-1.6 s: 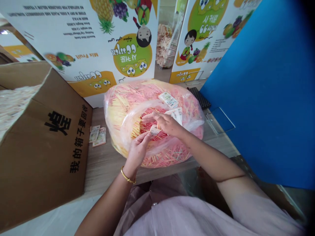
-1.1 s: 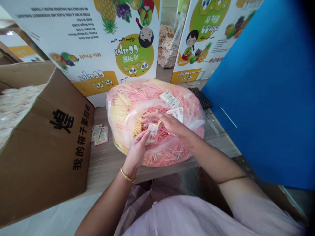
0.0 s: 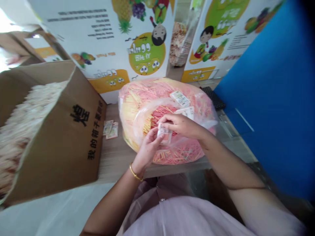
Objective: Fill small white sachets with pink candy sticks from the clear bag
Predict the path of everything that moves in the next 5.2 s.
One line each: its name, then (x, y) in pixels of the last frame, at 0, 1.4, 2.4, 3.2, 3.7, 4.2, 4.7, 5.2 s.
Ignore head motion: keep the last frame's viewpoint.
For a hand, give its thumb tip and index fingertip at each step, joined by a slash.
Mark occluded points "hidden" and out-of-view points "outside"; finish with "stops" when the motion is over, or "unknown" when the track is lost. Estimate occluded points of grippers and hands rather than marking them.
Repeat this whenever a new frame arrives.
white sachet with pink candy sticks: (165, 134) (156, 133) (157, 136) (154, 138) (169, 134) (175, 121) (166, 107) (169, 120)
loose bunch of white sachets: (111, 129) (111, 127) (112, 126) (116, 127) (110, 124) (156, 126) (153, 124) (162, 129)
left hand: (167, 133)/(165, 128) (112, 134)/(112, 131) (116, 128)/(114, 127) (119, 130)/(115, 128) (119, 124)/(111, 116) (160, 125)/(157, 120) (159, 123)/(155, 117) (167, 128)/(166, 125)
right hand: (161, 126)/(159, 128) (157, 124)/(157, 125) (158, 127)/(159, 128) (157, 129)/(156, 130) (168, 122)/(167, 123) (176, 111)/(174, 113) (164, 99)/(162, 101) (173, 104)/(169, 105)

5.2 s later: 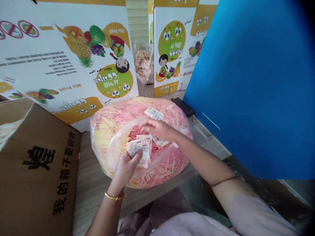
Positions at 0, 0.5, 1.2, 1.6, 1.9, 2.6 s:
white sachet with pink candy sticks: (144, 140) hidden hidden hidden hidden (140, 145)
loose bunch of white sachets: (139, 151) (137, 152) outside (73, 217) (80, 209) (121, 178)
small bunch of white sachets: (154, 114) (150, 112) (90, 186) (84, 181) (88, 182) (88, 182)
left hand: (143, 149)/(143, 145) (141, 151)/(141, 146) outside/(33, 235) (74, 215)/(78, 203) (82, 206)/(87, 196) (121, 177)/(125, 167)
right hand: (144, 124)/(141, 126) (150, 116)/(149, 112) (86, 189)/(88, 180) (81, 181)/(81, 178) (76, 194)/(77, 199) (138, 136)/(137, 138)

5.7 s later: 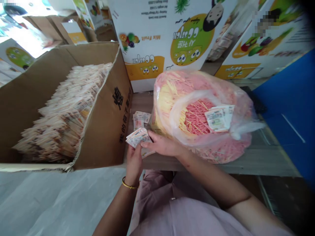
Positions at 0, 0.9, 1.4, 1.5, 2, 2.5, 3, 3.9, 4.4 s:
loose bunch of white sachets: (139, 138) (218, 114) (229, 111) (223, 113) (206, 102) stops
left hand: (142, 140)/(139, 134) (215, 129)/(216, 122) (226, 117)/(222, 109) (223, 119)/(222, 112) (192, 113)/(189, 100) (212, 123)/(209, 109) (209, 122)/(207, 110) (209, 117)/(202, 122) (207, 123)/(201, 130)
right hand: (141, 137)/(139, 132) (222, 112)/(220, 111) (231, 109)/(225, 109) (225, 111)/(221, 110) (210, 99)/(208, 96) (206, 96)/(203, 89) (217, 92)/(214, 97) (208, 114)/(209, 116) (222, 112)/(220, 115)

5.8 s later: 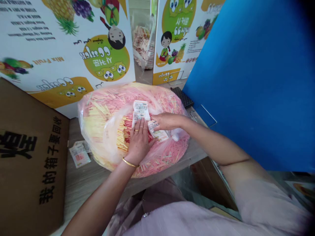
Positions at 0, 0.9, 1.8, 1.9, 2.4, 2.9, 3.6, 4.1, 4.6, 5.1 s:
thick stack of white sachets: (157, 131) (106, 165) (152, 137) (118, 169) (92, 188) (89, 187) (91, 192) (89, 189) (91, 190) (90, 192)
single white sachet: (138, 120) (143, 128) stops
left hand: (156, 137)/(146, 121) (103, 176)/(102, 154) (118, 166)/(111, 139) (103, 194)/(97, 161) (92, 195)/(76, 188) (87, 196)/(60, 195) (84, 202)/(76, 196) (87, 200)/(61, 194) (88, 201)/(64, 192) (83, 205)/(71, 192)
right hand: (155, 131)/(150, 123) (103, 162)/(108, 150) (152, 138)/(153, 125) (120, 167)/(124, 155) (98, 192)/(94, 173) (96, 188)/(93, 166) (99, 198)/(93, 174) (94, 193)/(92, 168) (95, 195)/(92, 168) (96, 199)/(94, 184)

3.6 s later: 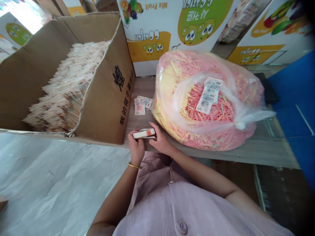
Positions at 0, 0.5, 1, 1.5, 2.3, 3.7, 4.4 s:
thick stack of white sachets: (144, 134) (143, 132) (144, 133) (143, 134) (140, 141) (144, 136) (140, 136)
left hand: (140, 137)/(136, 130) (141, 137)/(128, 125) (142, 138)/(130, 124) (138, 139)/(133, 127) (123, 155)/(124, 152) (142, 139)/(143, 134) (127, 156)/(127, 154)
right hand: (150, 140)/(149, 122) (147, 136)/(150, 118) (147, 137)/(150, 118) (147, 140)/(147, 130) (145, 141)/(145, 142) (147, 139)/(146, 138) (141, 132)/(143, 135)

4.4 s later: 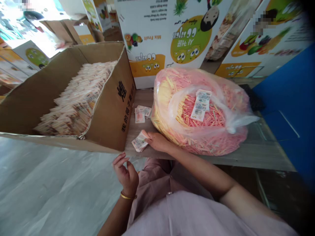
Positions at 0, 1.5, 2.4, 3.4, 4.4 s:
thick stack of white sachets: (141, 141) (147, 143) (224, 122) (219, 120) (220, 119)
left hand: (128, 160)/(128, 158) (143, 147)/(144, 140) (224, 122)/(228, 124) (222, 124)/(221, 120) (223, 127)/(223, 125)
right hand: (142, 137)/(144, 140) (151, 144)/(146, 135) (231, 113)/(218, 109) (228, 106)/(225, 106) (229, 111)/(218, 104)

